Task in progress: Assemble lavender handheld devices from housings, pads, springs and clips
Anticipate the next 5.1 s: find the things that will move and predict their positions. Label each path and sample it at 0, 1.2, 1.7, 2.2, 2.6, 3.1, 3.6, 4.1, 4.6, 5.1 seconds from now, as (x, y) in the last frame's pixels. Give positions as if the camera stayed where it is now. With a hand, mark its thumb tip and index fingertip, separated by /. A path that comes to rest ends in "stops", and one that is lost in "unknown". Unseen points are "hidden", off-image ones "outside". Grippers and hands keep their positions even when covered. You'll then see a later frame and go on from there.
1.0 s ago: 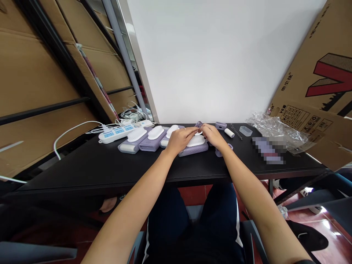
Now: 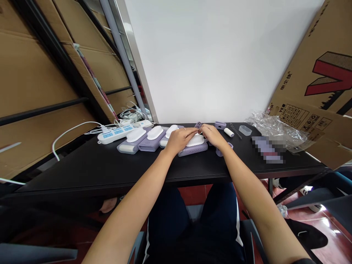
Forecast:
left hand: (196, 132)/(200, 131) (196, 133)/(199, 132) (194, 131)/(196, 130) (193, 129)/(193, 122) (194, 130)/(194, 119) (193, 130)/(196, 120) (191, 130)/(194, 118) (191, 130)/(195, 121) stops

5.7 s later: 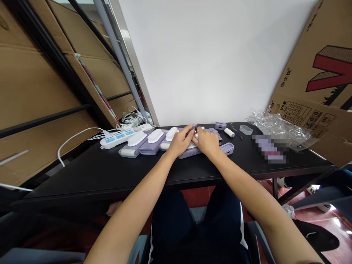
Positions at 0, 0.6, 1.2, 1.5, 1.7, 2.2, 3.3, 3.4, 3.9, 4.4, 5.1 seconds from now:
small lavender oval plate: (195, 127) (194, 127) (192, 127) (194, 128) (194, 130) (195, 130) (196, 127) (197, 126) (185, 123) (181, 126) (189, 130)
metal coil spring: hidden (195, 132) (194, 134) (203, 142) (201, 140) (197, 143) (194, 130) (195, 129) (184, 126) (177, 109) (203, 119)
left hand: (194, 131)/(197, 128) (192, 130)/(195, 127) (192, 126)/(194, 127) (195, 128)/(197, 128) (195, 128)/(198, 127) (195, 129)/(198, 128) (192, 126)/(195, 123) (193, 128)/(195, 124) (183, 127)/(181, 120) (179, 123)/(182, 124) (196, 132)/(192, 128)
right hand: (193, 134)/(198, 133) (192, 135)/(197, 134) (197, 128)/(196, 131) (197, 127)/(197, 131) (197, 126)/(199, 133) (195, 129)/(199, 132) (198, 126)/(201, 130) (197, 127)/(200, 130) (223, 119)/(220, 120) (216, 130)/(218, 132) (217, 127)/(216, 128)

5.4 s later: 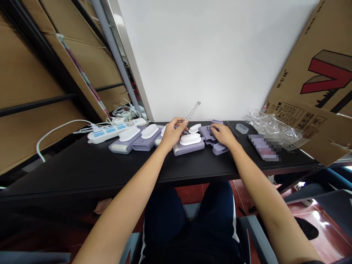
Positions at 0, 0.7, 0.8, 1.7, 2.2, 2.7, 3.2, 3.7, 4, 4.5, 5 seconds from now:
small lavender oval plate: (183, 126) (182, 126) (182, 128) (183, 132) (184, 131) (183, 130) (181, 126) (183, 127) (183, 126) (181, 125) (197, 104)
metal coil spring: (193, 111) (190, 112) (189, 110) (194, 121) (194, 122) (194, 121) (192, 119) (192, 121) (191, 123) (191, 120) (207, 107)
lavender end cap: (219, 149) (220, 147) (220, 141) (206, 113) (205, 113) (202, 113) (200, 114) (197, 117) (197, 117) (202, 116) (223, 113)
left hand: (188, 122)/(187, 123) (185, 121)/(183, 121) (185, 121)/(184, 120) (193, 128)/(189, 128) (193, 128)/(189, 128) (192, 127)/(189, 119) (190, 125)/(189, 122) stops
right hand: (211, 129)/(209, 128) (221, 152)/(217, 142) (221, 143)/(220, 135) (211, 105)/(205, 111) (208, 108)/(206, 109) (205, 110)/(205, 107) (205, 110)/(204, 108) (199, 113)/(199, 109) (198, 114)/(197, 110) (198, 116)/(199, 112) (222, 108)/(218, 112)

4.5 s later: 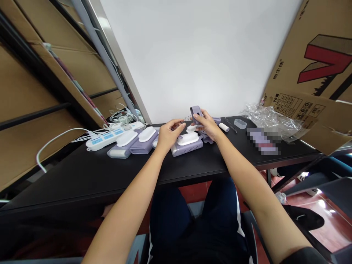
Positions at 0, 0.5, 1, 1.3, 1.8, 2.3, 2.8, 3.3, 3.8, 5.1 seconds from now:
small lavender oval plate: (178, 125) (193, 102) (198, 102) (199, 110) (192, 119) hidden hidden hidden hidden hidden
metal coil spring: (188, 119) (203, 105) (207, 105) (207, 110) (203, 114) (202, 115) (201, 116) hidden hidden hidden
lavender end cap: (197, 114) (218, 110) (219, 112) (219, 111) (217, 107) (211, 107) (207, 108) (197, 116) (198, 116) (195, 118)
lavender housing with white pad: (187, 144) (187, 144) (191, 138) (184, 127) (186, 128) stops
left hand: (186, 124)/(184, 121) (185, 123)/(186, 121) (195, 146)/(194, 125) (190, 134)/(185, 115) (191, 135)/(186, 117) (192, 136)/(188, 118) (192, 136)/(185, 115) stops
right hand: (194, 114)/(195, 110) (219, 104)/(215, 109) (224, 106)/(217, 110) (223, 105)/(216, 109) (218, 102)/(215, 106) (212, 103)/(214, 103) (208, 107)/(207, 104) (198, 115)/(197, 109) (194, 119)/(196, 108) (195, 118)/(191, 112)

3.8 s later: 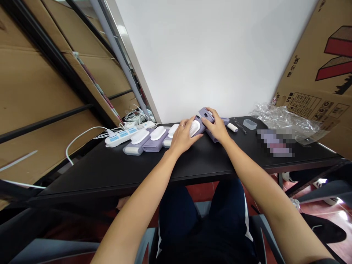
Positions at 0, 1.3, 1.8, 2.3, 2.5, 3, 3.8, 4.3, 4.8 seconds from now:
lavender end cap: (206, 116) (203, 118) (202, 119) (179, 106) (191, 115) (193, 122) (192, 125) stops
lavender housing with white pad: (195, 128) (196, 127) (195, 127) (180, 122) (188, 127) (189, 129) (187, 131) stops
white oval pad: (201, 129) (201, 129) (201, 129) (201, 129) (201, 129) (201, 129) (201, 129) (205, 135) (206, 146)
left hand: (200, 135)/(194, 117) (201, 135)/(193, 114) (201, 134)/(192, 114) (186, 119)/(173, 111) (195, 127)/(183, 116) (194, 131)/(186, 120) (192, 127)/(193, 122) (209, 142)/(211, 139) (208, 138)/(210, 137)
right hand: (203, 119)/(204, 109) (203, 118)/(200, 112) (205, 115)/(201, 112) (205, 129)/(204, 125) (209, 134)/(207, 127) (199, 131)/(200, 123) (207, 127)/(209, 124) (221, 125)/(221, 122) (219, 127)/(217, 125)

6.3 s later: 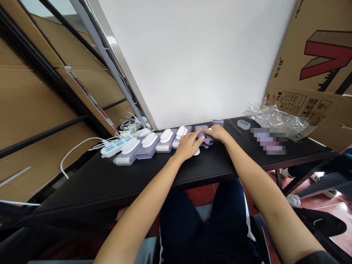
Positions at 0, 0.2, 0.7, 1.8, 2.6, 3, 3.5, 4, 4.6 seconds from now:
bare lavender housing: (204, 136) (199, 126) (189, 124) (195, 128) stops
small white roller: (215, 125) (214, 125) (212, 123) (206, 119) (205, 120) (202, 120) (201, 120) (200, 120) hidden
left hand: (203, 137)/(203, 129) (200, 134)/(197, 121) (191, 129)/(183, 117) (194, 133)/(191, 123) stops
right hand: (203, 131)/(208, 133) (200, 126)/(201, 124) (208, 113)/(208, 120) (209, 110)/(202, 114) (206, 112)/(201, 116) (202, 116)/(197, 117) (201, 119)/(194, 118) stops

